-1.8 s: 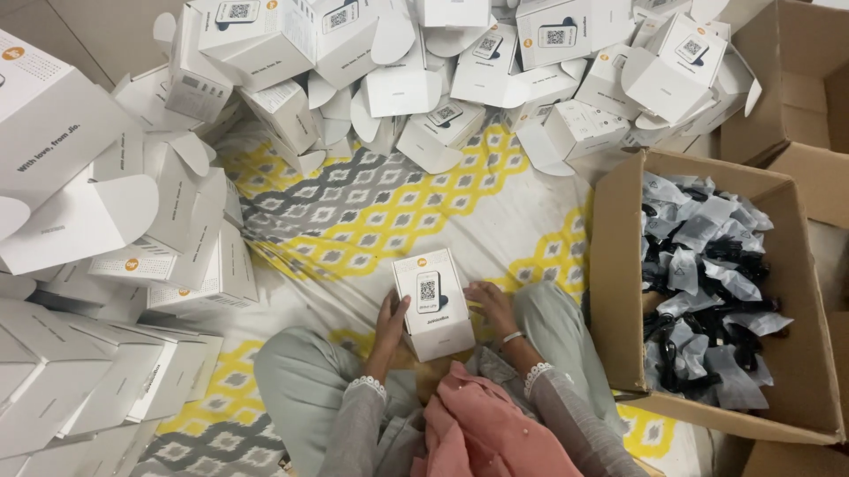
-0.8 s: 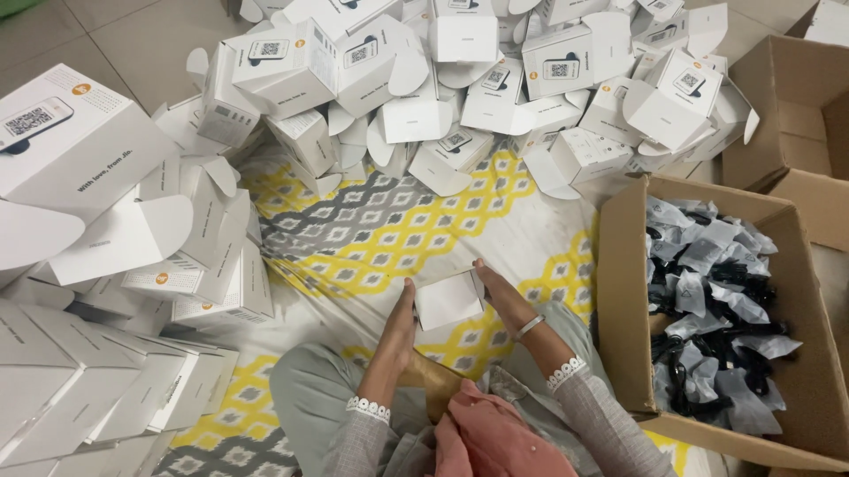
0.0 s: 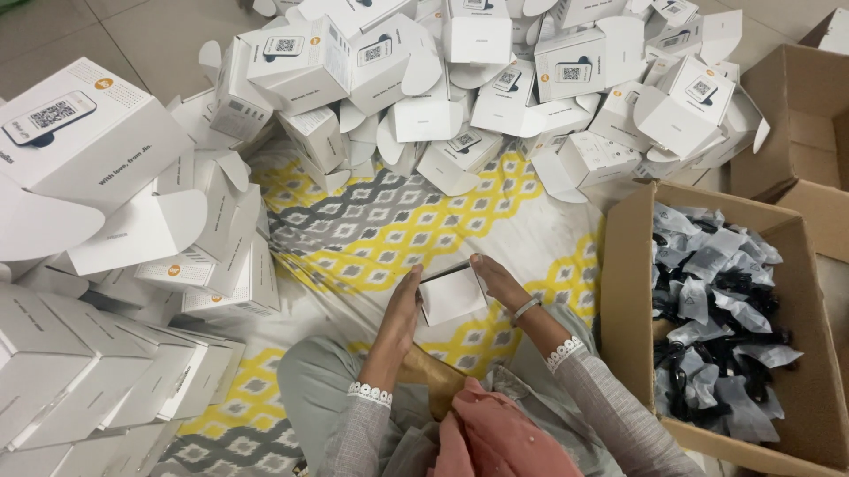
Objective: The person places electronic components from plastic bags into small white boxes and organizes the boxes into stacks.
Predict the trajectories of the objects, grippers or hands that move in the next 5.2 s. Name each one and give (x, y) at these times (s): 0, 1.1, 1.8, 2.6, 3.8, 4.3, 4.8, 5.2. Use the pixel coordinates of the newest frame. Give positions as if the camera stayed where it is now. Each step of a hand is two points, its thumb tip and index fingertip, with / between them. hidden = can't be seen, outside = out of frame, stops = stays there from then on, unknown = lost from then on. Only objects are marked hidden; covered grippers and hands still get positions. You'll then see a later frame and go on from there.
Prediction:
white product box: (451, 294) (443, 285) (444, 285) (364, 271) (61, 302) (50, 360) stops
white product box: (460, 155) (460, 155) (460, 155) (460, 155) (460, 155) (460, 155) (483, 161) (483, 177)
left hand: (414, 272)/(420, 267) (416, 286)/(420, 264) (430, 277)/(423, 265) (369, 308)/(317, 297) (83, 380)/(22, 367) (463, 276)/(451, 246) (465, 174)/(449, 173) (469, 192)/(440, 181)
right hand: (476, 259)/(476, 259) (468, 252)/(467, 252) (450, 271)/(461, 263) (368, 305)/(371, 259) (150, 367)/(73, 352) (483, 285)/(487, 250) (483, 212)/(503, 190) (469, 212)/(486, 202)

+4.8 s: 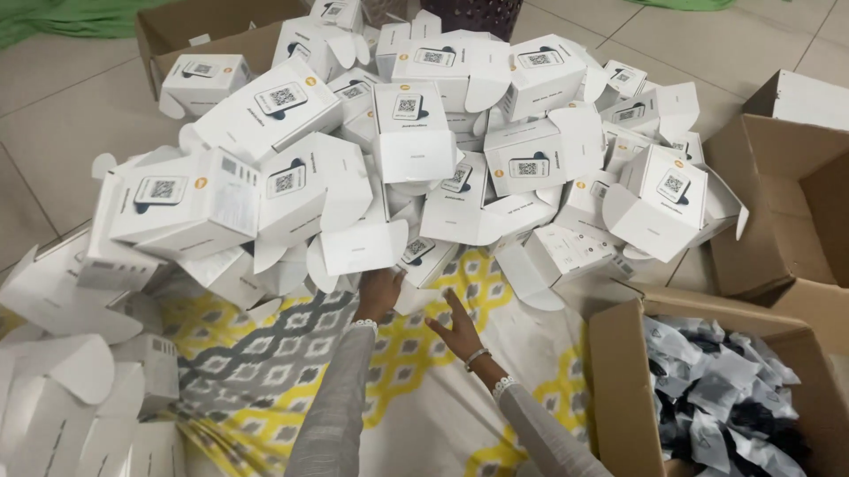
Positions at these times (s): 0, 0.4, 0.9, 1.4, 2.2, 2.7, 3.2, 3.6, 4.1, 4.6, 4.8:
white product box: (422, 262) (422, 286) (414, 418) outside (406, 476) (402, 452) (402, 423) (407, 446) (399, 442) (391, 453) (391, 453)
left hand: (406, 273)/(389, 270) (412, 292)/(379, 280) (412, 441)/(384, 438) outside (370, 450)/(361, 455) (407, 438)/(396, 417) (409, 454)/(395, 411) (409, 461)/(389, 417) outside/(418, 462) (485, 462)/(464, 434) (620, 468)/(607, 444)
right hand: (428, 322)/(449, 289) (410, 326)/(432, 304) (436, 443)/(434, 430) (470, 469)/(439, 468) outside outside outside outside outside outside/(479, 476) (621, 457)/(617, 441)

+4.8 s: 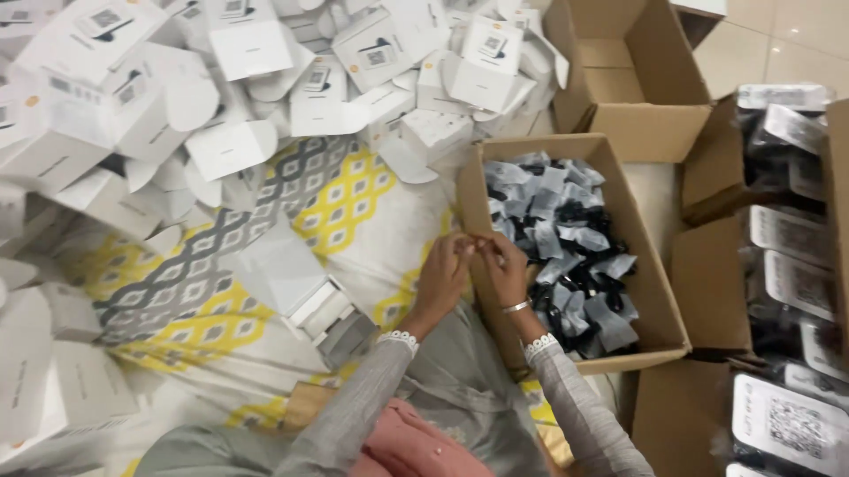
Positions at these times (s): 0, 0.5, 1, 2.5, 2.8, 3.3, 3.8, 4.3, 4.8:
coiled black cable: hidden hidden (524, 245) (305, 331) (313, 314) (293, 322) (304, 324) (324, 318) (321, 319)
component in translucent bag: hidden hidden hidden (411, 318) (398, 345) (347, 327) (323, 324) (327, 306) (328, 312)
left hand: (470, 247)/(463, 237) (523, 258)/(511, 269) (524, 249)/(527, 260) (315, 342)/(301, 332) (317, 326)/(307, 313) (359, 352)/(335, 311) (323, 316)/(325, 312) (311, 321)/(312, 322) (314, 323)/(307, 315)
right hand: (475, 244)/(472, 235) (525, 266)/(525, 253) (526, 256)/(521, 260) (411, 295)/(407, 297) (395, 319)/(391, 326) (346, 311)/(344, 292) (315, 352)/(300, 314) (331, 313)/(318, 296) (333, 315)/(320, 305)

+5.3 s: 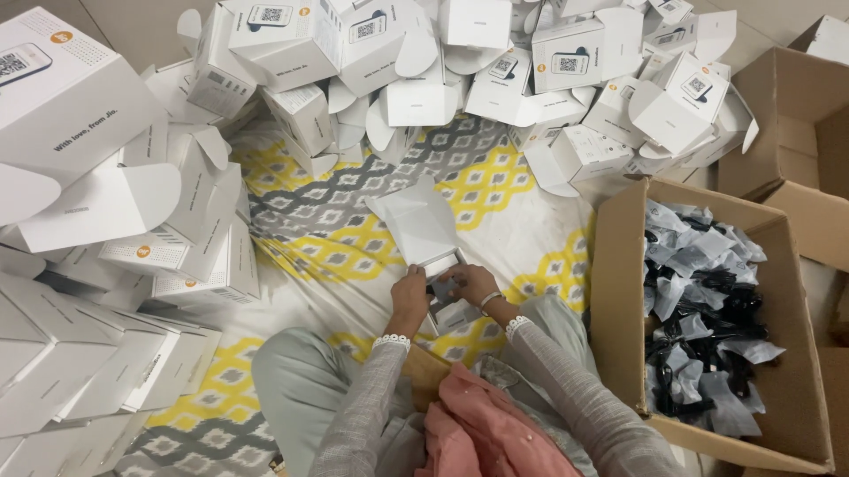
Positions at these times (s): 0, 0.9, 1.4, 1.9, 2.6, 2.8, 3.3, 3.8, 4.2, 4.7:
white product box: (439, 281) (439, 282) (437, 280) (438, 280) (436, 280) (436, 280) (439, 282) (440, 284) (437, 283) (438, 309)
left hand: (430, 298)/(422, 277) (434, 306)/(422, 275) (435, 301)/(424, 273) (434, 301)/(422, 273) (429, 299)/(423, 274) (426, 296)/(422, 273) (423, 297)/(421, 273) (424, 297)/(423, 272) (422, 293)/(423, 277) (427, 327)/(417, 299)
right hand: (449, 296)/(444, 278) (442, 285)/(449, 282) (448, 281)/(446, 281) (448, 280)/(449, 281) (447, 287)/(449, 274) (446, 287)/(449, 278) (447, 291)/(450, 279) (453, 294)/(452, 288) (448, 292)/(454, 294) (451, 348)/(449, 312)

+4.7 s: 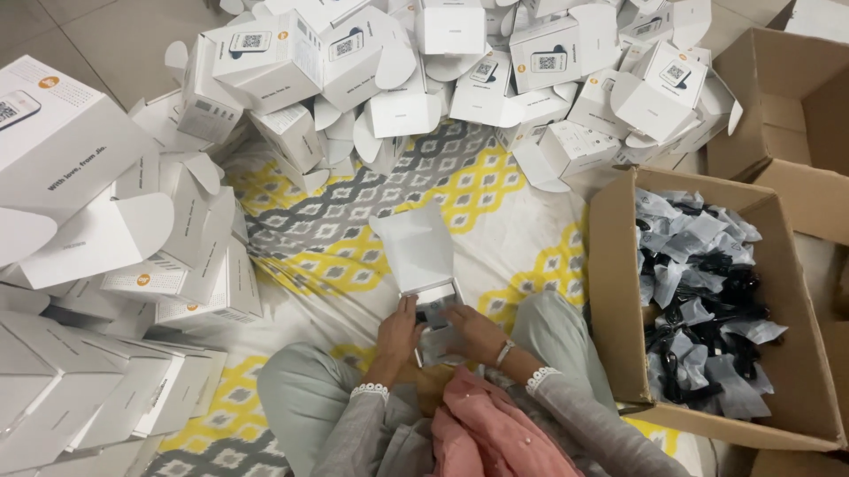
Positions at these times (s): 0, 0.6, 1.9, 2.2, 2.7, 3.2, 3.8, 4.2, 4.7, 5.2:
white product box: (434, 307) (435, 308) (431, 293) (431, 308) (430, 307) (431, 308) (430, 323) (435, 313) (437, 295) (433, 281)
left hand: (425, 326)/(413, 299) (423, 316)/(392, 291) (367, 244)/(395, 247) (361, 266)/(396, 256) (392, 271)/(403, 263) (389, 266)/(408, 263) (414, 303)/(395, 282) (414, 300)/(411, 301) (407, 276)/(408, 272) (419, 292)/(395, 263)
right hand: (448, 344)/(444, 309) (451, 305)/(451, 298) (440, 312)/(434, 286) (449, 332)/(441, 314) (468, 323)/(455, 319) (471, 314)/(465, 304) (459, 311)/(460, 304) (455, 309)/(453, 305) (470, 267)/(455, 267) (455, 279)/(459, 258)

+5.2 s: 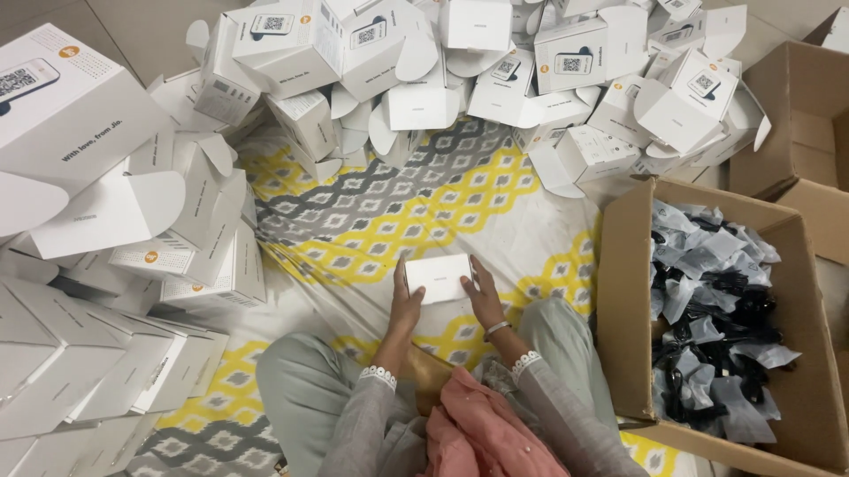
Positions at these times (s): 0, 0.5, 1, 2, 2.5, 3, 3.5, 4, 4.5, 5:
white product box: (439, 278) (435, 288) (153, 277) outside stops
white product box: (418, 101) (418, 101) (418, 101) (418, 101) (418, 101) (422, 110) (432, 223) (412, 267) (424, 303) (408, 302)
white cardboard insert: hidden hidden hidden hidden hidden hidden (442, 299) (476, 349) (476, 349) (468, 340)
left hand: (425, 288)/(402, 257) (425, 314)/(398, 267) (194, 365)/(53, 323) (298, 256)/(289, 235) (437, 209)/(426, 187) (406, 224)/(392, 206) (409, 276)/(400, 264) (403, 294)/(372, 284) (392, 324)/(383, 327) (392, 337)/(372, 307)
right hand: (462, 277)/(467, 256) (454, 290)/(461, 256) (246, 337)/(234, 272) (325, 278)/(309, 246) (447, 183)/(444, 174) (430, 136)/(427, 138) (466, 230)/(457, 233) (441, 231)/(430, 237) (444, 204)/(416, 203) (463, 317)/(479, 297)

